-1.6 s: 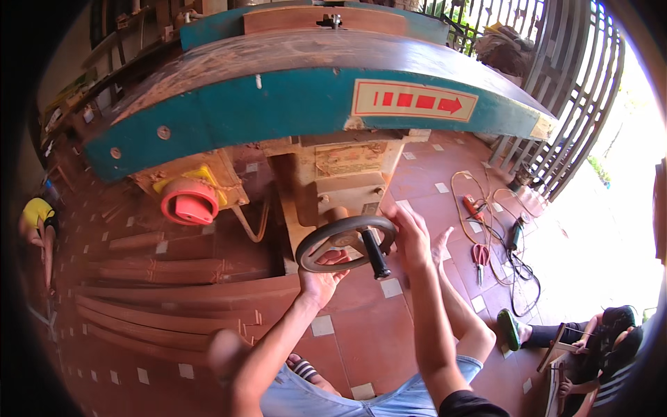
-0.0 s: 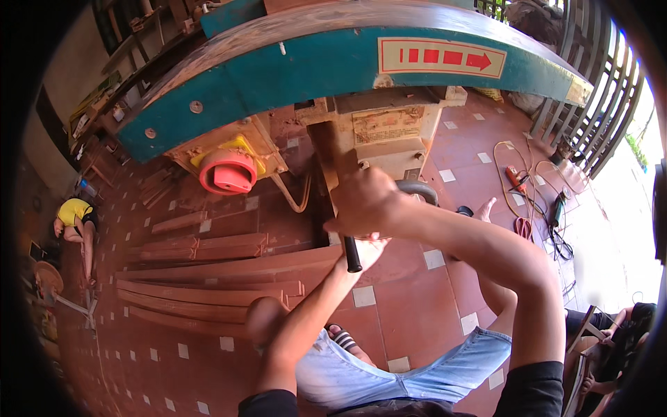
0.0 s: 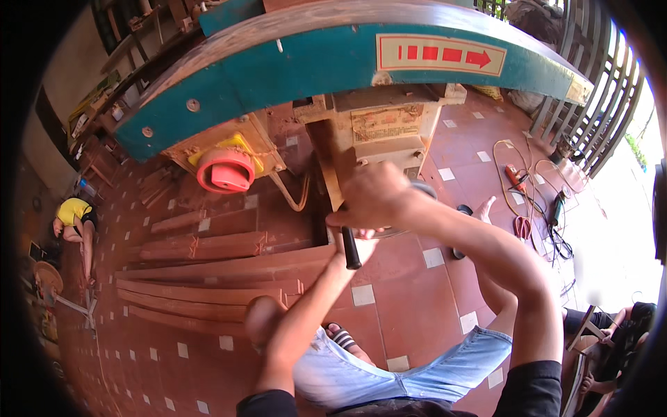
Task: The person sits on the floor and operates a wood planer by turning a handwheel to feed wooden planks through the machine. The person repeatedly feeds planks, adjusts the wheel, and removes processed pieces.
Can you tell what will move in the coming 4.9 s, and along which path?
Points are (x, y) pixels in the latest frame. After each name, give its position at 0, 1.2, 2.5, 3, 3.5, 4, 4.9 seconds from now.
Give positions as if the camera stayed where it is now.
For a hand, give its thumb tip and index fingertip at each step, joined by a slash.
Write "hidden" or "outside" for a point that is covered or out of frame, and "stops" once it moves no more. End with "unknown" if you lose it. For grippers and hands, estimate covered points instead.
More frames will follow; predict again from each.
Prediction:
black handwheel with crank handle: (384, 211) (379, 209) (414, 201) (390, 209) (393, 204) (389, 208) (386, 205)
left hand: (337, 202)/(363, 216) (326, 201)/(361, 213) (321, 187)/(346, 196) (366, 211)/(386, 210) (311, 191)/(343, 195) (365, 206)/(397, 208) (315, 194)/(344, 193)
right hand: (338, 217)/(369, 207) (345, 199)/(369, 195) (437, 200)/(425, 219) (364, 183)/(374, 178) (425, 183)/(409, 189) (390, 176)/(393, 182) (428, 192)/(413, 198)

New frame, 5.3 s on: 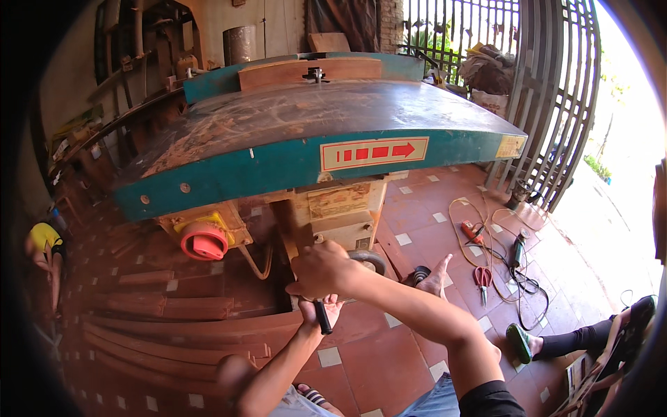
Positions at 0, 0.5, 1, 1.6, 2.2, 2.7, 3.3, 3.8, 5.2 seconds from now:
left hand: (311, 282)/(322, 290) (273, 254)/(304, 257) (310, 280)/(330, 290) (283, 261)/(304, 255) (310, 278)/(323, 295) (281, 260)/(306, 268) (318, 278)/(341, 278) (280, 271)/(309, 276) (314, 285)/(340, 283)
right hand: (298, 285)/(309, 272) (393, 258)/(380, 262) (305, 277)/(317, 269) (387, 263)/(369, 277) (303, 264)/(320, 260) (386, 258)/(369, 279) (320, 264)/(336, 261) (393, 253)/(378, 268) (309, 255)/(328, 247)

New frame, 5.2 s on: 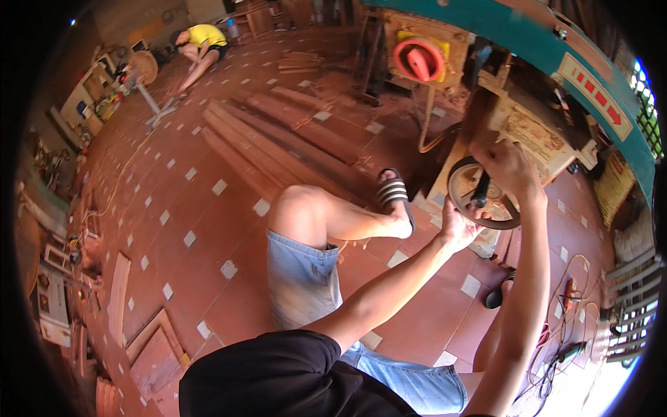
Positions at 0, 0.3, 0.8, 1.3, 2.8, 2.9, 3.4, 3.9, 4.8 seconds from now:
black handwheel with crank handle: (486, 193) (476, 188) (480, 193) (490, 195) (474, 192) (482, 188) (473, 192) (501, 199) (495, 198)
left hand: (449, 187)/(470, 204) (445, 158)/(452, 189) (453, 193)/(473, 209) (478, 147)/(455, 181) (448, 179)/(450, 196) (460, 156)/(454, 184) (455, 200)/(476, 210) (501, 164)/(480, 186) (504, 164)/(478, 184)
right hand: (476, 148)/(492, 160) (517, 177)/(514, 184) (498, 159)/(500, 168) (525, 220)/(510, 210) (473, 158)/(480, 165) (519, 188)/(504, 201) (475, 157)/(484, 167) (527, 225)/(511, 220) (534, 213)/(516, 208)

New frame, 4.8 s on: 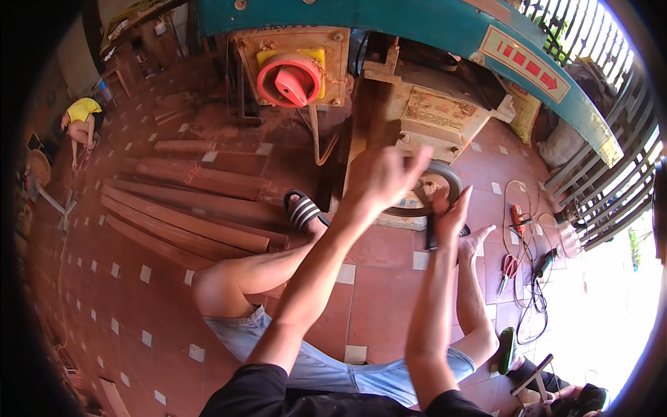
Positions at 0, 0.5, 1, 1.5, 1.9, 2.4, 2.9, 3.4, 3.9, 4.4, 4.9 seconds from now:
black handwheel with crank handle: (419, 189) (404, 193) (422, 188) (407, 193) (415, 187) (399, 192) (415, 188) (401, 194) (426, 189) (414, 189) (419, 188)
left hand: (419, 154)/(397, 183) (396, 204)/(420, 199) (397, 158)/(390, 182) (392, 200)/(416, 194) (394, 156)/(384, 189) (386, 205)/(415, 204) (386, 154)/(376, 182) (392, 200)/(417, 201) (411, 156)/(393, 182) (401, 194)/(424, 189) (402, 156)/(392, 178)
right hand: (464, 186)/(443, 188) (373, 164)/(387, 164) (459, 184)/(440, 185) (369, 160)/(380, 156) (456, 183)/(437, 193) (379, 172)/(388, 166) (455, 188)/(435, 201) (365, 169)/(378, 161) (461, 189)/(438, 199) (360, 182)/(373, 174) (461, 184)/(443, 185)

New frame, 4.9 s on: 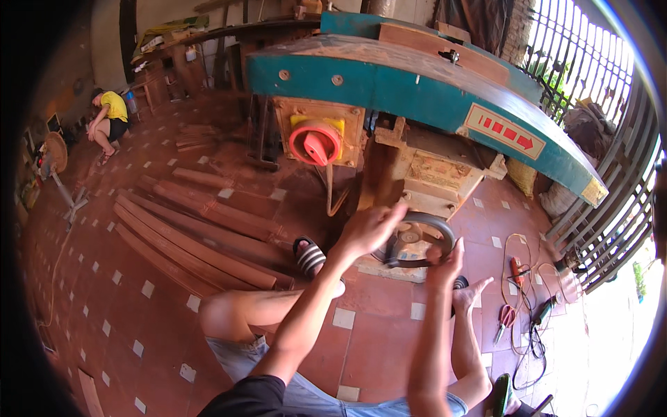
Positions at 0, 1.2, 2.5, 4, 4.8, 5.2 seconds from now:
black handwheel with crank handle: (413, 239) (408, 244) (398, 241) (405, 239) (398, 239) (406, 239)
left hand: (398, 210)/(389, 230) (355, 196)/(377, 201) (381, 243)/(403, 242) (359, 218)/(372, 242) (404, 245)/(429, 244) (360, 211)/(376, 240)
right hand: (451, 235)/(435, 236) (450, 248)/(432, 253) (385, 214)/(394, 214) (445, 226)/(430, 235) (359, 231)/(390, 224) (452, 240)/(434, 252)

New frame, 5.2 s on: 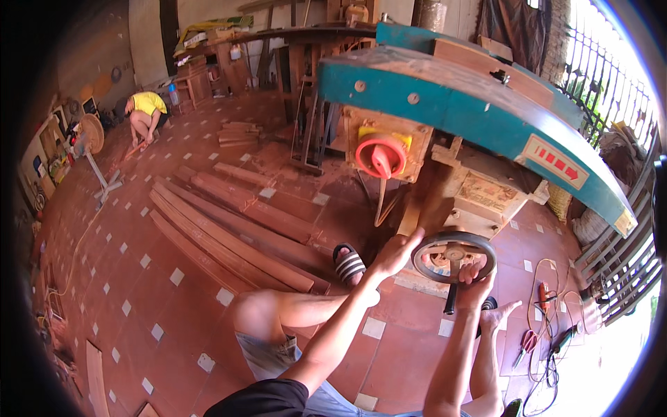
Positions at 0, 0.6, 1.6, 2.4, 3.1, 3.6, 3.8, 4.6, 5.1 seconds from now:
left hand: (415, 225)/(425, 255) (440, 258)/(462, 264) (431, 264)/(442, 274) (443, 262)/(465, 260) (454, 221)/(432, 236) (450, 266)/(465, 266) (430, 257)/(440, 263) (439, 263)/(465, 273) (462, 218)/(441, 249)
right hand: (495, 262)/(477, 272) (427, 237)/(442, 232) (412, 239)/(428, 236) (409, 245)/(420, 242) (500, 265)/(482, 273) (404, 248)/(421, 238) (417, 234)/(434, 230) (404, 249)/(415, 241) (503, 246)/(482, 249)

